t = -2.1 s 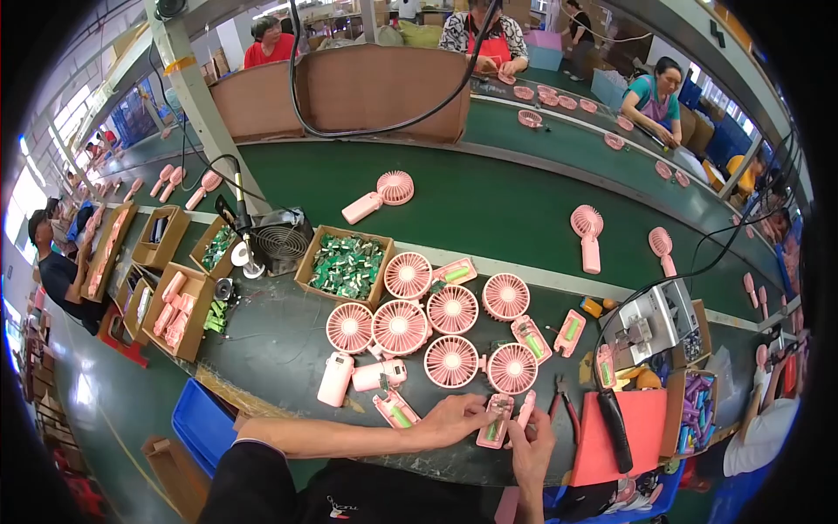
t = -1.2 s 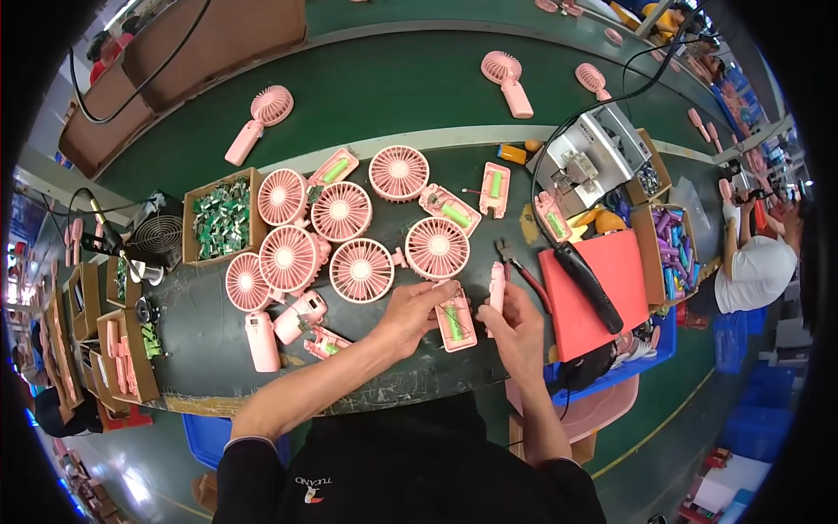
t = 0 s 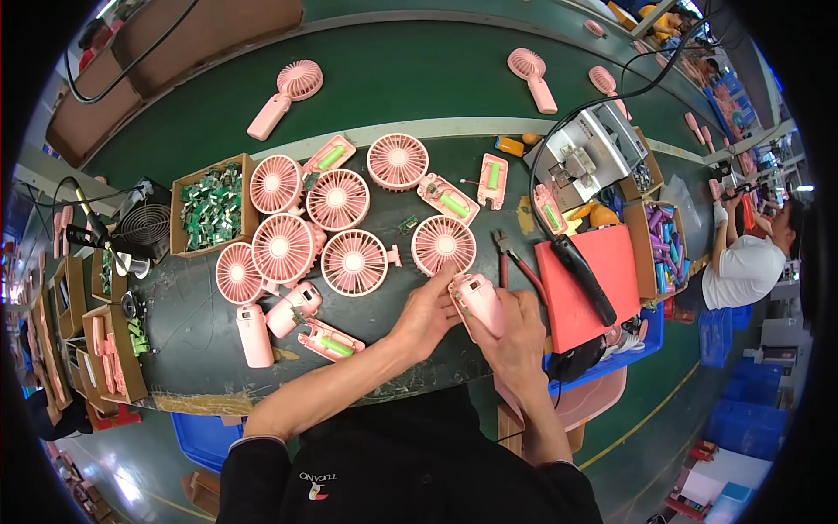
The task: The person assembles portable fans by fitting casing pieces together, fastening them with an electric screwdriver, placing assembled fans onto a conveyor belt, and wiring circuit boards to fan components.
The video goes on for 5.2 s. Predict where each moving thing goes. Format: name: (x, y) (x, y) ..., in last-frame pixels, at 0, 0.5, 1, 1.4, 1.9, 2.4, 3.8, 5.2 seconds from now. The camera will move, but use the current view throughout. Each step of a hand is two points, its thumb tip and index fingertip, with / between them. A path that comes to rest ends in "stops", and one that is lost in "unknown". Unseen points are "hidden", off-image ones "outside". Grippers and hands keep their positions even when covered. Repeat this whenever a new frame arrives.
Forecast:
pink handheld fan: (450, 265) (447, 261) (439, 258) (438, 256) (445, 263) (440, 266) (444, 294) (435, 255)
pink handle cover: (481, 305) (469, 299) (455, 292) (454, 289) (462, 298) (462, 309) (441, 348) (428, 305)
left hand: (451, 265)/(470, 279) (449, 270)/(463, 277) (448, 271)/(453, 272) (447, 269)/(450, 269) (458, 277)/(460, 276) (455, 284)/(464, 281) (449, 331)/(450, 333) (431, 317)/(433, 304)
right hand: (475, 318)/(498, 292) (464, 312)/(480, 298) (452, 310)/(476, 299) (453, 310)/(475, 301) (458, 316)/(479, 303) (461, 341)/(477, 303) (436, 379)/(418, 359) (422, 341)/(411, 332)

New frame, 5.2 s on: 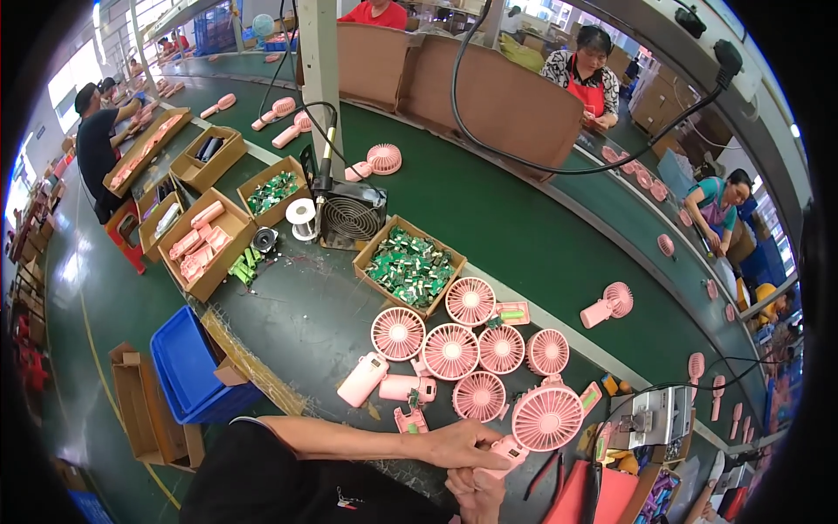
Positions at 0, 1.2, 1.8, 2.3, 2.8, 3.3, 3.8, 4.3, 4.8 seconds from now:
pink handheld fan: (533, 431) (524, 437) (528, 447) (534, 434) (525, 436) (505, 447) (515, 458) (579, 430) (574, 422)
pink handle cover: (503, 457) (490, 466) (499, 473) (515, 467) (499, 463) (478, 467) (486, 473) (556, 455) (553, 447)
black electric screwdriver: (591, 493) (591, 493) (591, 493) (591, 493) (591, 493) (602, 493) (689, 439) (701, 439) (693, 418)
left hand: (504, 466)/(503, 458) (497, 473)/(503, 461) (492, 482)/(492, 474) (518, 483)/(530, 453) (509, 473)/(514, 458) (482, 485)/(491, 470) (488, 491)/(495, 476) (564, 467)/(570, 451) (563, 454)/(567, 440)
right hand: (478, 476)/(474, 466) (448, 479)/(458, 465) (466, 490)/(465, 473) (493, 468)/(515, 456) (537, 504)/(563, 495) (594, 489)/(608, 479) (726, 440)/(722, 404) (715, 451)/(726, 417) (697, 400)/(702, 396)

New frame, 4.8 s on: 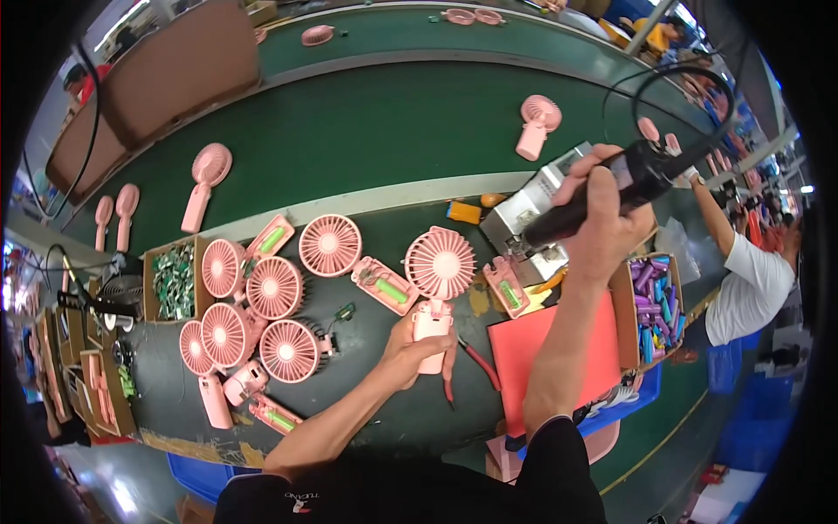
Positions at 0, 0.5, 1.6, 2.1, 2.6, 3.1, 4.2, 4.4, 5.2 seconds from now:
pink handheld fan: (436, 291) (434, 290) (447, 272) (441, 285) (427, 289) (422, 290) (424, 286) (403, 331) (438, 267)
pink handle cover: (431, 337) (430, 338) (423, 361) (420, 361) (420, 337) (419, 335) (424, 337) (406, 345) (413, 350)
black electric screwdriver: (602, 195) (516, 263) (395, 272) (370, 308) (632, 237) (598, 198) (501, 238) (416, 225) (389, 261)
left hand: (449, 339)/(448, 314) (449, 340)/(449, 322) (433, 341)/(440, 323) (425, 341)/(435, 326) (439, 337)/(442, 313) (438, 337)/(440, 311) (440, 331)/(446, 326) (415, 329)/(423, 317) (411, 324)/(421, 313)
right hand: (585, 163)/(592, 153) (544, 298)/(502, 193) (358, 316)/(386, 264) (342, 348)/(361, 284) (620, 247)/(606, 184) (561, 172)/(582, 161) (438, 277)/(446, 204) (372, 277)/(402, 218) (354, 317)/(388, 255)

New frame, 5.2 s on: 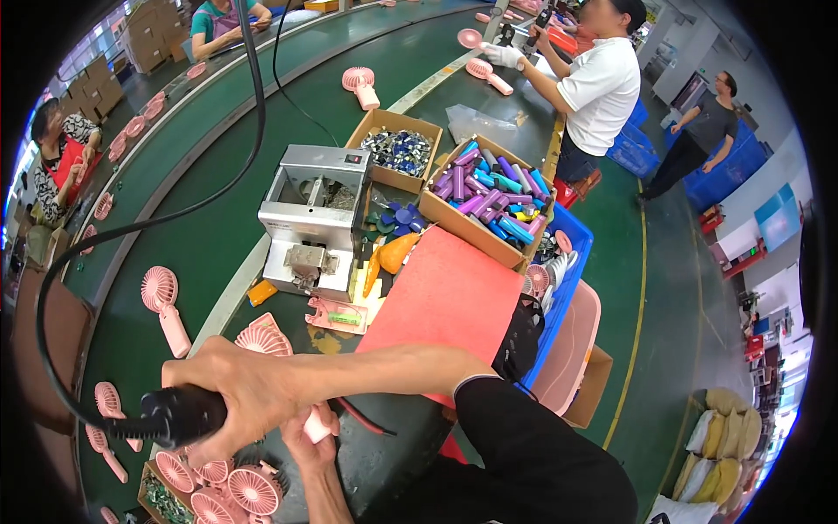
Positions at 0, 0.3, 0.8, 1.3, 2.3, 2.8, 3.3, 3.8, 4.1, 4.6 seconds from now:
pink handheld fan: (274, 350) (300, 397) (288, 393) (295, 402) (287, 379) (152, 302) (122, 383) stops
pink handle cover: (314, 423) (308, 409) (305, 407) (309, 415) (321, 408) (167, 311) (138, 391) stops
black electric screwdriver: (186, 414) (203, 311) (235, 268) (231, 270) (348, 252) (328, 274) (257, 334) (383, 307) (386, 357) (386, 357)
left hand: (299, 405)/(303, 388) (287, 400)/(303, 379) (310, 401)/(302, 382) (293, 408)/(302, 389) (314, 389)/(329, 380) (161, 298)/(168, 294) (195, 513)/(177, 500) outside outside outside
right hand: (206, 460)/(187, 407) (190, 394)/(196, 336) (202, 350)/(204, 295) (201, 352)/(197, 295) (446, 217)/(325, 164) (435, 260)/(299, 191) (246, 347)/(209, 312) (379, 325)/(370, 295) (332, 503)/(308, 489) outside

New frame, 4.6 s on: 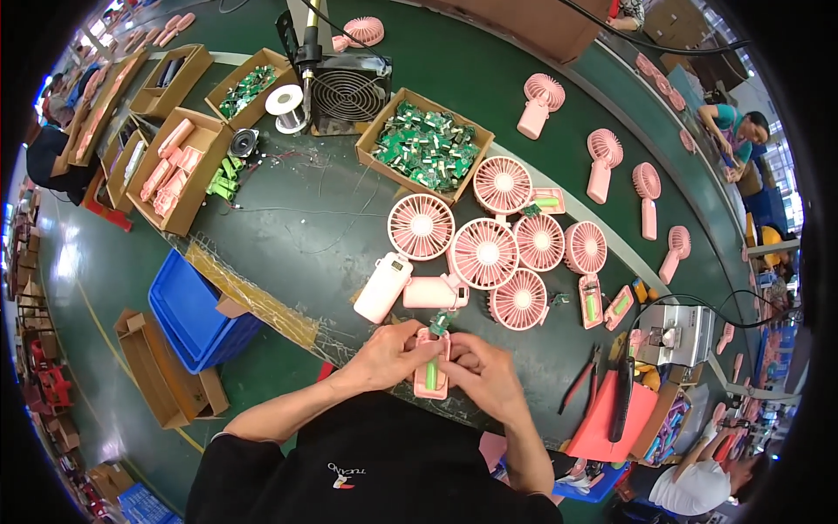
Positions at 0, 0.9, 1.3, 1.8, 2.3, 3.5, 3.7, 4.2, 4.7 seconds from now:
pink handle casing with green battery: (431, 364) (441, 355) (444, 348) (453, 339) (460, 362) (491, 398) (497, 398) stops
round pink fan head: (484, 253) (501, 290) (546, 317) (531, 378) (547, 355) (541, 359) stops
small green circuit board: (440, 321) (433, 317) (483, 308) (484, 357) (469, 390) (533, 405) (539, 403) (543, 387) (537, 389)
left hand: (439, 346)/(426, 350) (431, 338)/(432, 340) (439, 314)/(447, 322) (463, 309)/(470, 321) (480, 372)/(482, 362) (519, 384)/(508, 394) (524, 382)/(516, 390) (515, 388)/(518, 391) (517, 384)/(514, 392)
right hand: (443, 365)/(445, 341) (498, 289)/(517, 248) (563, 309)/(557, 293) (530, 382)/(565, 333) (558, 346)/(563, 313) (557, 392)/(576, 382) (521, 419)/(546, 410) (523, 394)/(542, 387) (516, 402)/(527, 399)

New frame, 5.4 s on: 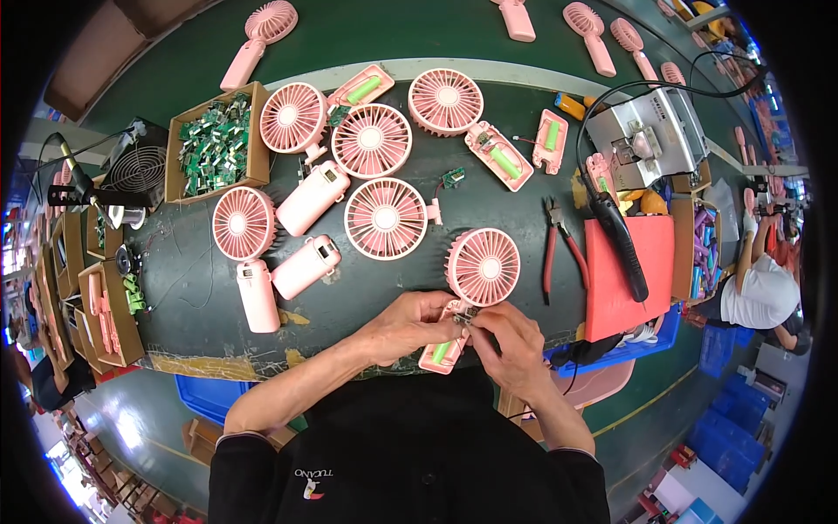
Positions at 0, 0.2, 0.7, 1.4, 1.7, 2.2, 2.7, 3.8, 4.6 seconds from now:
pink handle casing with green battery: (445, 341) (448, 342) (450, 344) (456, 339) (463, 336) (464, 334) (460, 328) (460, 336) (452, 324)
round pink fan head: (483, 266) (485, 267) (485, 269) (486, 261) (487, 254) (486, 251) (474, 245) (454, 255) (422, 258)
left hand: (462, 331)/(472, 319) (460, 334)/(474, 318) (461, 338)/(476, 316) (455, 327)/(469, 320) (465, 322)/(474, 317) (468, 322)/(478, 319) (479, 298)/(471, 315) (460, 313)/(465, 309) (440, 310)/(448, 284)
right hand: (474, 330)/(479, 323) (471, 331)/(476, 326) (473, 332)/(475, 328) (482, 327)/(483, 320) (490, 320)/(493, 312) (490, 316)/(492, 311) (494, 306)/(494, 303) (482, 312)/(477, 314) (473, 307)/(471, 310)

